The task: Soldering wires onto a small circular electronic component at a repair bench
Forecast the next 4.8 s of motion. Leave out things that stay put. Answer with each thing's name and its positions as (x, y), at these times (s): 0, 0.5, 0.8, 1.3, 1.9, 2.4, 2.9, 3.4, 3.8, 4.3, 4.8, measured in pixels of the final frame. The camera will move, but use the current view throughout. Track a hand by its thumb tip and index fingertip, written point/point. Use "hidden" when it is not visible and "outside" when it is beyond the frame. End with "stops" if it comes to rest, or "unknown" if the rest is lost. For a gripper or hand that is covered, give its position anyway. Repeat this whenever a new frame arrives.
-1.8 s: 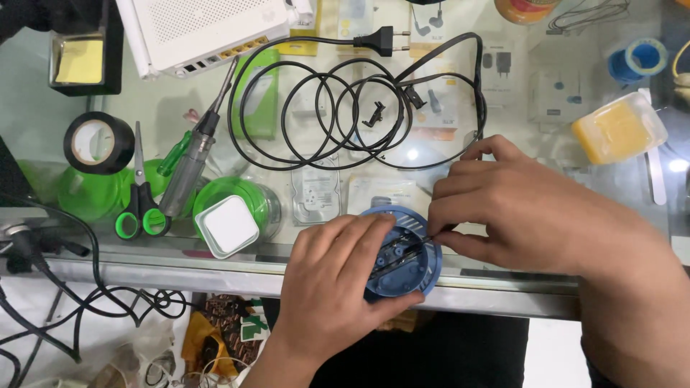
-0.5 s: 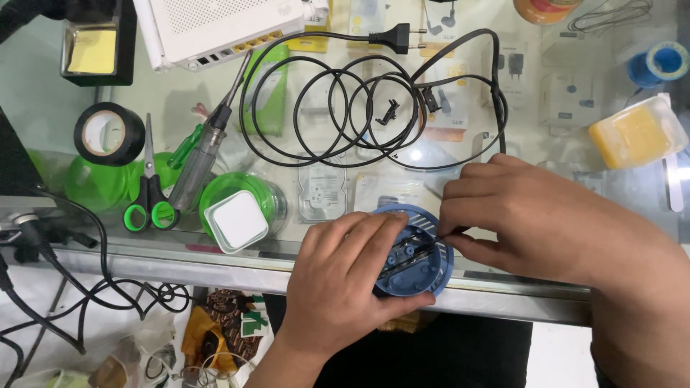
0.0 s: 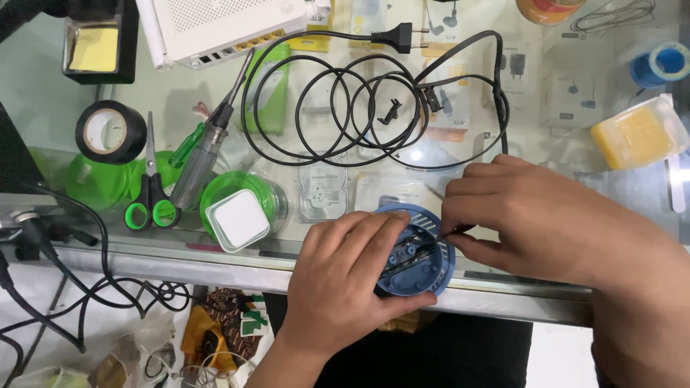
round blue plastic socket housing: (409, 253) (408, 254) (408, 254) (405, 253) (395, 244) (386, 236) (388, 233) (394, 238) (398, 243) stops
coiled black power cord with plug: (376, 110) (374, 110) (375, 110) (373, 109) (373, 112) (368, 117) (371, 118) (365, 114) stops
left hand: (441, 299)/(404, 217) (443, 316)/(400, 205) (443, 319)/(403, 208) (433, 308)/(389, 224) (426, 281)/(385, 216) (407, 263)/(382, 213) (401, 257)/(385, 213) (414, 280)/(388, 212) (430, 279)/(389, 213) stops
right hand: (444, 245)/(455, 238) (448, 247)/(445, 238) (452, 249)/(447, 239) (454, 243)/(441, 229) (451, 248)/(445, 239) (452, 244)/(443, 241) (451, 242)/(445, 239) (454, 242)/(438, 237) (452, 254)/(426, 236) (452, 257)/(428, 256) (452, 254)/(419, 235)

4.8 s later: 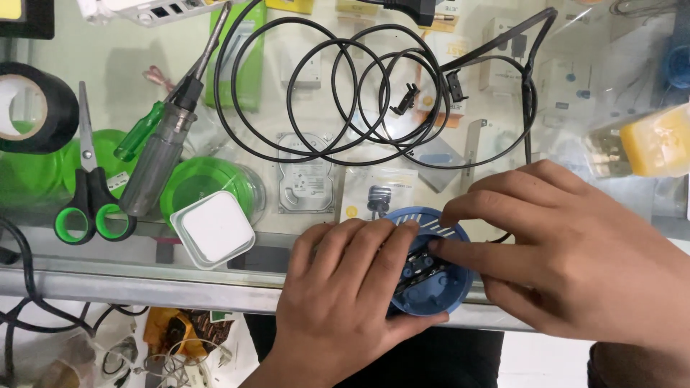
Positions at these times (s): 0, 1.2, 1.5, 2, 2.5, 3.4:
coiled black power cord with plug: (375, 94) (374, 95) (376, 95) (388, 102) (397, 102) (397, 105)
left hand: (456, 309)/(406, 225) (457, 311)/(407, 225) (456, 314)/(409, 225) (464, 322)/(413, 230) (471, 330)/(421, 233) (472, 335)/(418, 233)
right hand: (479, 274)/(440, 249) (463, 282)/(438, 257) (451, 282)/(438, 252) (473, 259)/(441, 249) (471, 260)/(438, 256) (471, 270)/(440, 266)

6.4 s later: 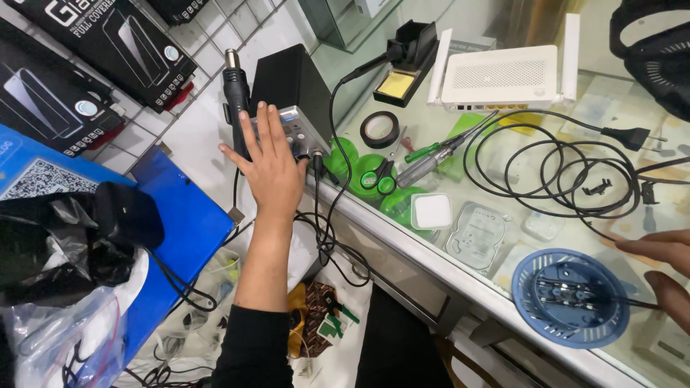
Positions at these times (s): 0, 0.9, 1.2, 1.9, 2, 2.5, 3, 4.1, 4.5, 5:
left hand: (306, 161)/(270, 106) (318, 44)/(329, 39) (327, 69)/(315, 74) (330, 95)/(309, 72) (325, 96)/(309, 72) (340, 78)/(322, 83) (333, 78)/(323, 87) (470, 208)/(464, 228) (469, 238)/(460, 261) (478, 244)/(466, 260)
right hand: (654, 273)/(626, 238) (641, 277)/(616, 247) (617, 282)/(601, 250) (608, 281)/(591, 249) (602, 278)/(586, 248) (609, 284)/(591, 251) (626, 288)/(609, 253) (659, 252)/(647, 234) (668, 251)/(645, 238) (629, 258)/(607, 245)

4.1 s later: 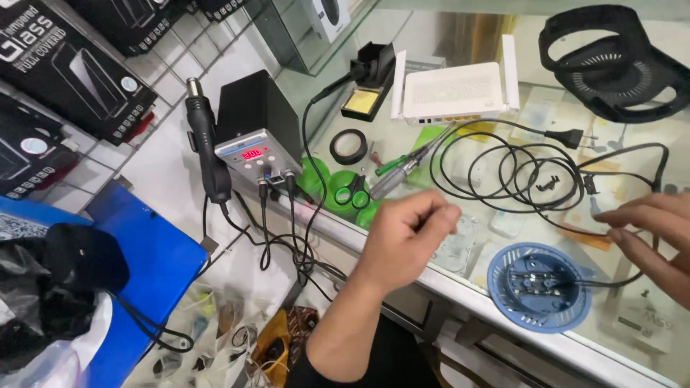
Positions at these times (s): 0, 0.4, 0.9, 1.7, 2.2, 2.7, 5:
left hand: (448, 205)/(445, 225) (448, 236)/(442, 259) (457, 240)/(448, 257) (461, 243)/(445, 259) (461, 241)/(447, 258) (462, 243)/(448, 258) (456, 236)/(441, 255)
right hand: (609, 230)/(597, 216) (616, 227)/(597, 218) (586, 237)/(567, 228) (603, 251)/(584, 224) (606, 252)/(591, 231) (600, 253)/(588, 230) unknown

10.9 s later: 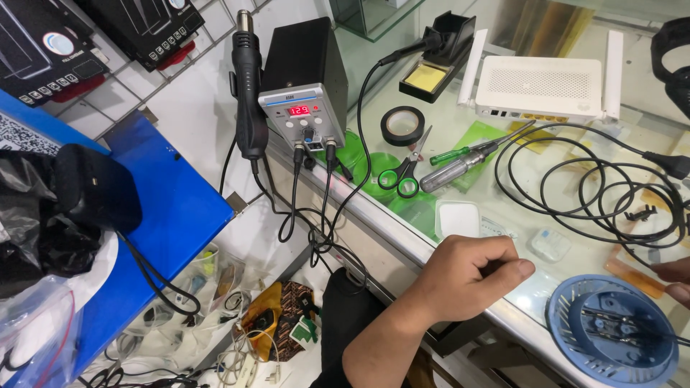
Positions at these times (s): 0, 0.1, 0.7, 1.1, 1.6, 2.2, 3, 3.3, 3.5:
left hand: (527, 266)/(498, 282) (533, 270)/(507, 285) (524, 265)/(499, 281) (524, 265)/(497, 283) (533, 280)/(511, 290) (534, 277)/(512, 289) (601, 347)/(587, 270) (611, 358)/(561, 306) (598, 346)/(565, 320)

